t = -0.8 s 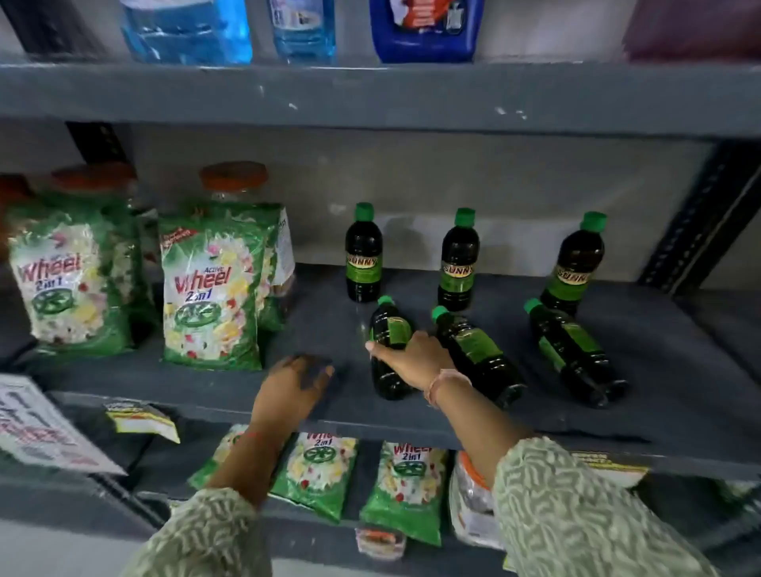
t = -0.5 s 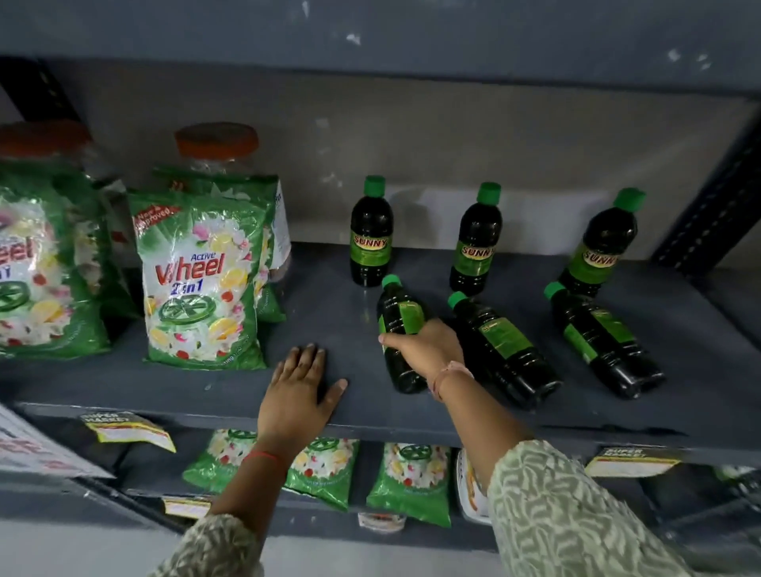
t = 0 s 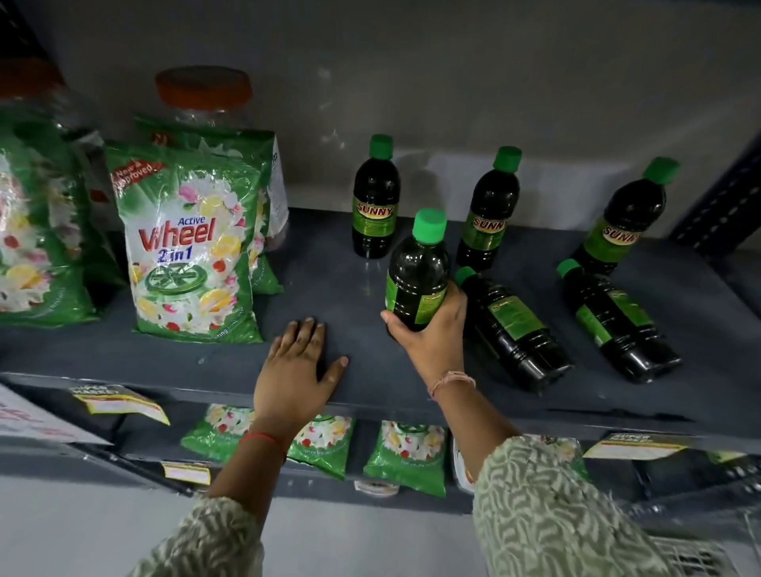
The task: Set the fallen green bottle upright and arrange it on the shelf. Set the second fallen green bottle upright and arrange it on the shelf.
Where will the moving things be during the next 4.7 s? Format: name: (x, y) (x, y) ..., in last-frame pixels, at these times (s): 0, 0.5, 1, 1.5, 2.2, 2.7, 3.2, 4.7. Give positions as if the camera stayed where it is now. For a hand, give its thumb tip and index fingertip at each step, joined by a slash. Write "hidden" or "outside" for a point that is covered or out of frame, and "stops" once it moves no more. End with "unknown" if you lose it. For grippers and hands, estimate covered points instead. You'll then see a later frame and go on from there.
dark Sunny bottle with green cap: (419, 274) (415, 277) (417, 276) (415, 277) (423, 329) stops
dark Sunny bottle with green cap: (514, 328) (514, 328) (514, 328) (514, 328) (514, 328) (505, 292) (516, 295) (514, 335)
left hand: (344, 360)/(320, 318) (345, 358)/(320, 319) (346, 358)/(320, 320) (345, 358)/(320, 319) (342, 354)/(320, 320) (349, 353)/(326, 322) (348, 352)/(326, 319) (356, 354)/(339, 322)
right hand: (378, 315)/(435, 286) (383, 332)/(434, 279) (397, 335)/(424, 298) (383, 342)/(427, 285) (388, 404)/(443, 344) (479, 315)/(528, 299) (485, 332)/(538, 293) (480, 402)/(510, 361)

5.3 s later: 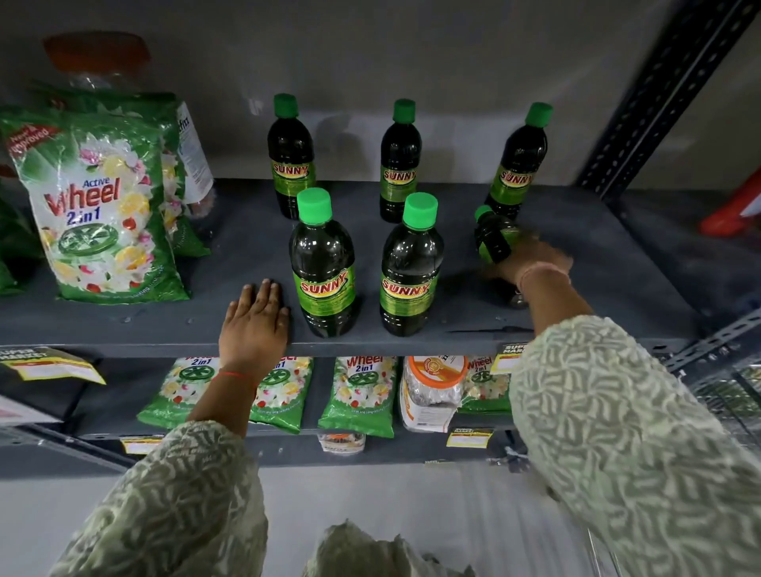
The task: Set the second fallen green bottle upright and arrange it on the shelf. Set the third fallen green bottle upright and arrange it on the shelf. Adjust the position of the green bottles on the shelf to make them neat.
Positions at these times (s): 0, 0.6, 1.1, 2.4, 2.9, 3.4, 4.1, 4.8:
dark Sunny bottle with green cap: (322, 267) (322, 267) (322, 267) (322, 267) (322, 267) (322, 267) (322, 267) (287, 262)
dark Sunny bottle with green cap: (410, 268) (410, 268) (410, 268) (410, 268) (410, 268) (408, 261) (432, 259) (423, 258)
dark Sunny bottle with green cap: (504, 247) (488, 228) (490, 229) (495, 265) (495, 266) (511, 266) (578, 267) (578, 267)
left hand: (283, 307)/(273, 280) (282, 307)/(272, 279) (283, 307)/(273, 279) (284, 307)/(272, 279) (280, 310)/(267, 305) (430, 320)/(397, 292) (431, 327)/(385, 307) (327, 312)/(283, 293)
right hand: (474, 270)/(523, 244) (448, 272)/(501, 242) (447, 275)/(504, 241) (469, 319)/(490, 284) (464, 324)/(494, 281) (480, 323)/(509, 292) (545, 329)/(580, 306) (408, 322)/(428, 288)

